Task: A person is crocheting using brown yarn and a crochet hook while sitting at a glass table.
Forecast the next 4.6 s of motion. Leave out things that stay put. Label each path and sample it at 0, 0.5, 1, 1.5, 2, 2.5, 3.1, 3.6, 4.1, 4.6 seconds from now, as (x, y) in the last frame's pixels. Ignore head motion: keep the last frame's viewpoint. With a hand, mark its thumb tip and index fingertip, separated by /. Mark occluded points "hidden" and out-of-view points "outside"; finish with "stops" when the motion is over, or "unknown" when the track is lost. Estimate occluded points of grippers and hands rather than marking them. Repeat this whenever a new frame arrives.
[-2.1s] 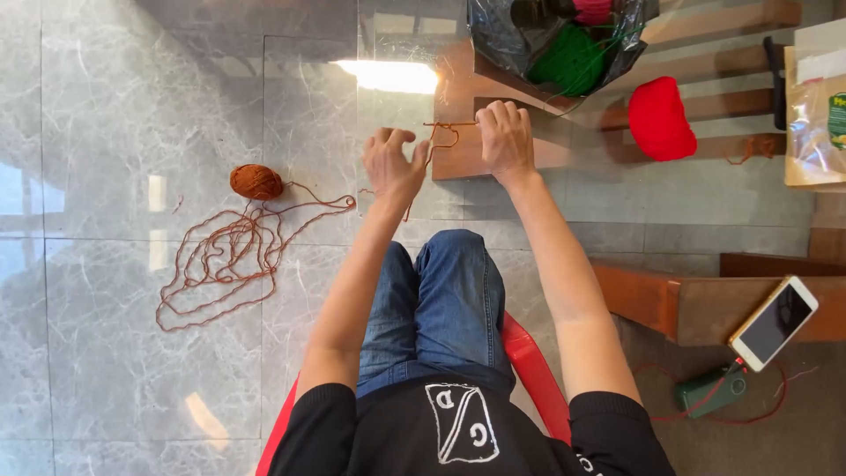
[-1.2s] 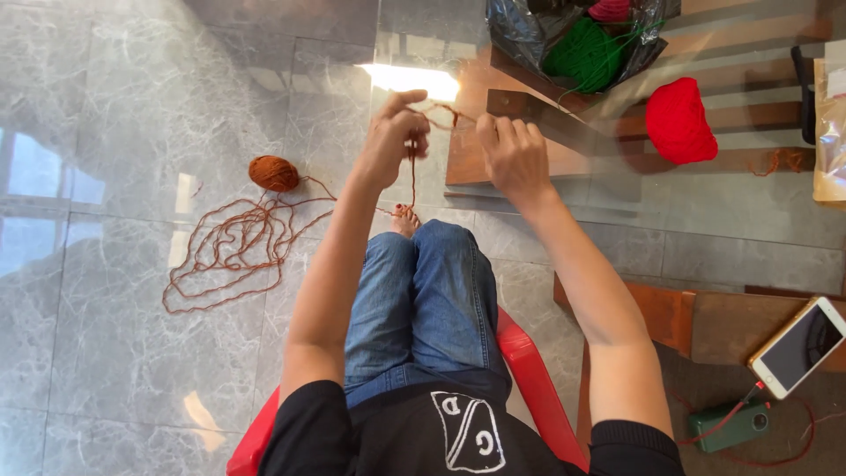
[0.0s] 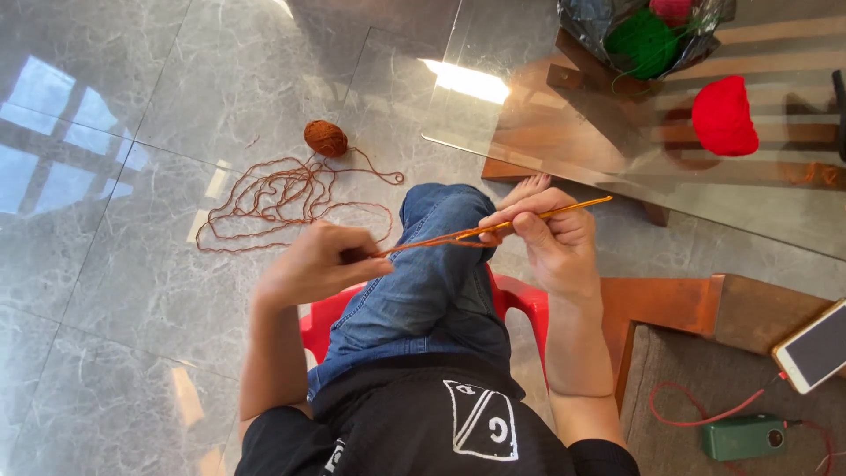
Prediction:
orange crochet hook: (534, 218) (495, 225) (525, 251) (537, 239) (512, 279) (502, 290) (533, 292) (532, 322) (565, 276) (547, 251)
brown yarn strand with crochet chain: (430, 243) (436, 247) (464, 258) (471, 237) (458, 242) (453, 231) (446, 251) (458, 252) (470, 254) (465, 241)
left hand: (388, 266)/(378, 266) (421, 255)/(421, 156) (457, 230)/(460, 192) (468, 281)/(422, 146) (477, 264)/(403, 139) (476, 256)/(384, 157) (456, 288)/(420, 155) (462, 273)/(445, 162) (467, 277)/(470, 191) (492, 270)/(436, 170)
right hand: (521, 215)/(509, 212) (488, 227)/(476, 230) (520, 251)/(506, 256) (544, 236)/(529, 237) (492, 273)/(490, 264) (476, 278)/(482, 266) (527, 303)/(515, 281) (515, 327)/(516, 299) (552, 267)/(533, 274) (552, 248)/(531, 243)

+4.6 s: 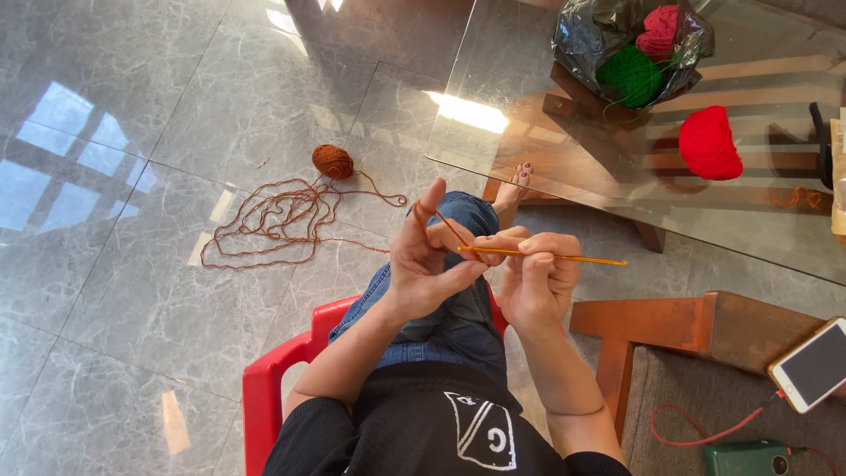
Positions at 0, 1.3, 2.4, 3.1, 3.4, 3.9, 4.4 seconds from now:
orange crochet hook: (543, 255) (521, 231) (549, 255) (537, 277) (530, 271) (510, 280) (476, 282)
brown yarn strand with crochet chain: (465, 245) (472, 247) (476, 259) (459, 251) (456, 239) (436, 249) (441, 238)
left hand: (491, 272)/(439, 178) (439, 242)/(428, 173) (463, 320)/(437, 171) (473, 277)/(400, 159) (484, 267)/(411, 164) (465, 275)/(393, 176) (463, 264)/(405, 178)
right hand: (547, 251)/(528, 248) (538, 224)/(513, 230) (564, 253)/(538, 254) (540, 285)/(519, 273) (525, 281)/(507, 264) (499, 286)/(484, 272) (456, 271)/(454, 259)

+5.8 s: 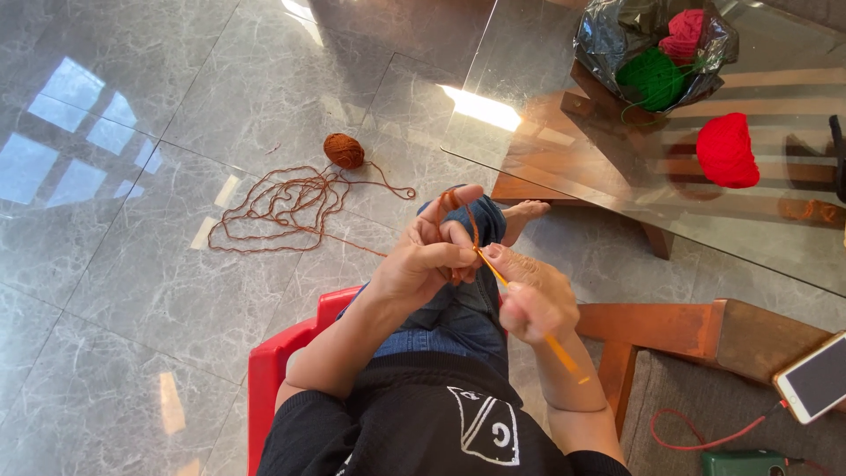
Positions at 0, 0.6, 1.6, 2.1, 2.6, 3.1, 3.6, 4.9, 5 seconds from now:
orange crochet hook: (530, 312) (593, 171) (535, 155) (566, 181) (573, 140) (581, 152) (562, 171) (573, 149) (578, 158)
brown yarn strand with crochet chain: (475, 242) (509, 170) (512, 127) (511, 136) (523, 135) (535, 133) (527, 134) (532, 142) (532, 146)
left hand: (474, 257)/(473, 187) (508, 183)/(512, 113) (513, 144)/(518, 85) (506, 150)/(523, 93) (530, 161)/(535, 97) (545, 149)/(553, 102) (531, 159)/(547, 99) (547, 165)/(562, 113) (553, 169)/(565, 119)
right hand: (500, 306)/(505, 284) (600, 165)/(580, 173) (526, 161)/(525, 149) (566, 178)/(558, 172) (582, 137)/(557, 139) (581, 146)/(566, 146) (558, 175)/(551, 162) (591, 145)/(572, 148) (594, 154)/(576, 157)

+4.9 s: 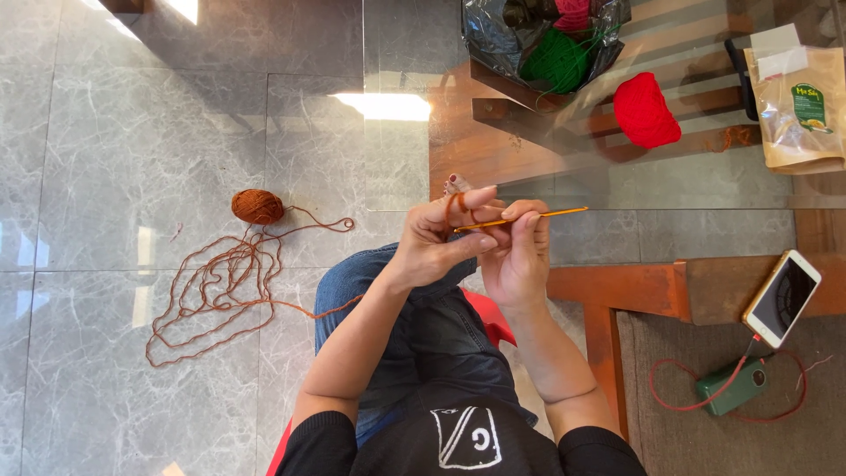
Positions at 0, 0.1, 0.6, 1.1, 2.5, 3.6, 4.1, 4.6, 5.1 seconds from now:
orange crochet hook: (520, 219) (526, 223) (681, 299) (766, 358) (577, 279) (558, 355) (522, 363) (569, 413) (575, 405)
brown yarn strand with crochet chain: (473, 222) (473, 223) (532, 304) (643, 398) (534, 317) (494, 331) (473, 335) (477, 345) (479, 345)
left hand: (498, 243)/(495, 184) (504, 244)/(499, 187) (412, 260)/(436, 248) outside/(304, 289) (513, 386)/(450, 237) (509, 334)/(461, 267) (500, 350)/(458, 270) (479, 341)/(451, 274) (478, 347)/(470, 287)
right hand: (538, 213)/(517, 216) (543, 218)/(523, 219) (709, 282)/(688, 293) (766, 369)/(779, 361) (596, 275)/(571, 278) (546, 363)/(531, 334) (505, 372)/(505, 357) (562, 426)/(559, 387) (554, 409)/(541, 382)

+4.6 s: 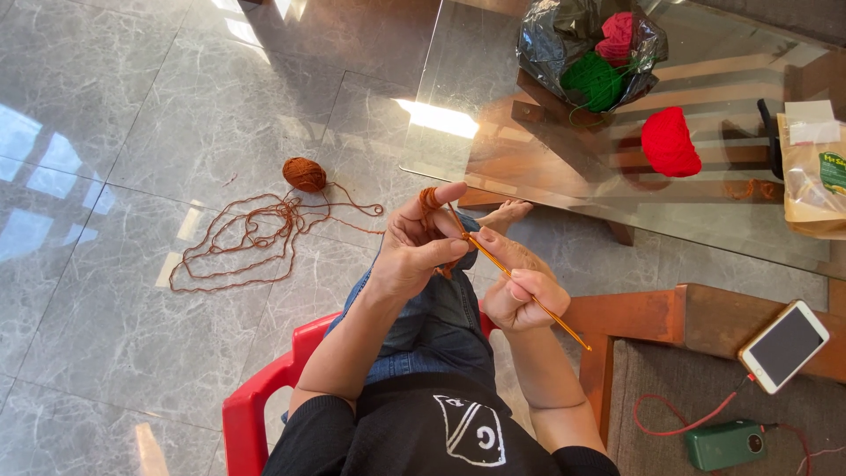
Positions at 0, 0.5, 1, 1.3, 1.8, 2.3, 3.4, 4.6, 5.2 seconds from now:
orange crochet hook: (527, 291) (536, 294) (565, 240) (536, 227) (531, 261) (518, 281) (567, 260) (507, 275) (552, 300)
brown yarn strand with crochet chain: (463, 235) (465, 238) (480, 242) (481, 232) (484, 229) (463, 243) (479, 264) (481, 243) (479, 244)
left hand: (466, 250)/(456, 186) (464, 251)/(469, 198) (478, 250)/(479, 222) (496, 247)/(465, 158) (496, 244)/(450, 159) (477, 271)/(440, 147) (486, 263)/(475, 158) (491, 250)/(459, 155) (487, 271)/(488, 179)
right hand: (518, 297)/(524, 271) (516, 284)/(511, 278) (571, 236)/(558, 237) (551, 224)/(535, 222) (524, 262)/(516, 247) (505, 286)/(495, 274) (576, 257)/(556, 259) (490, 284)/(496, 269) (548, 306)/(545, 281)

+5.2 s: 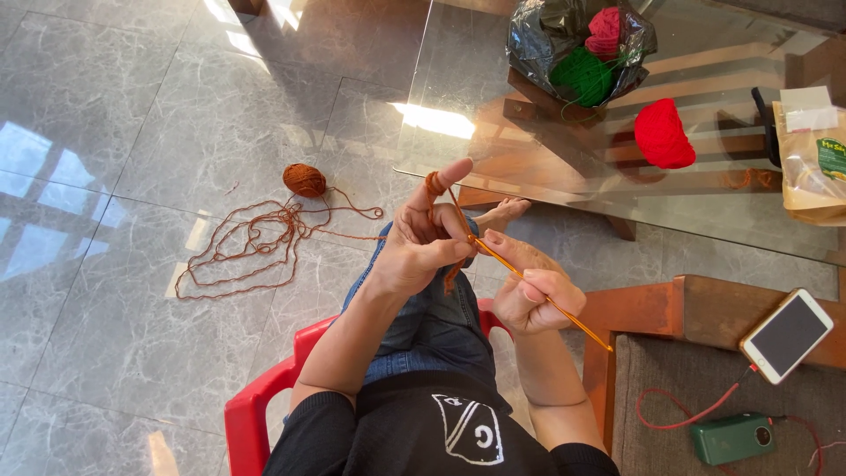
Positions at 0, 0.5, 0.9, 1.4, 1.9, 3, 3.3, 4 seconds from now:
orange crochet hook: (541, 292) (566, 250) (544, 225) (505, 263) (545, 290) (545, 275) (576, 199) (492, 175)
brown yarn strand with crochet chain: (468, 239) (476, 261) (495, 221) (484, 234) (477, 234) (485, 217) (490, 166) (440, 146)
left hand: (477, 266)/(475, 175) (475, 274)/(502, 201) (499, 243)/(486, 170) (504, 239)/(484, 163) (489, 239)/(489, 175) (486, 225)/(500, 184) (491, 177)/(501, 135) (446, 157)/(444, 114)
right hand: (536, 298)/(534, 274) (578, 248)/(562, 247) (554, 223)/(541, 219) (486, 269)/(498, 257) (543, 302)/(540, 273) (526, 261)/(515, 259) (587, 196)/(579, 200) (482, 176)/(481, 170)

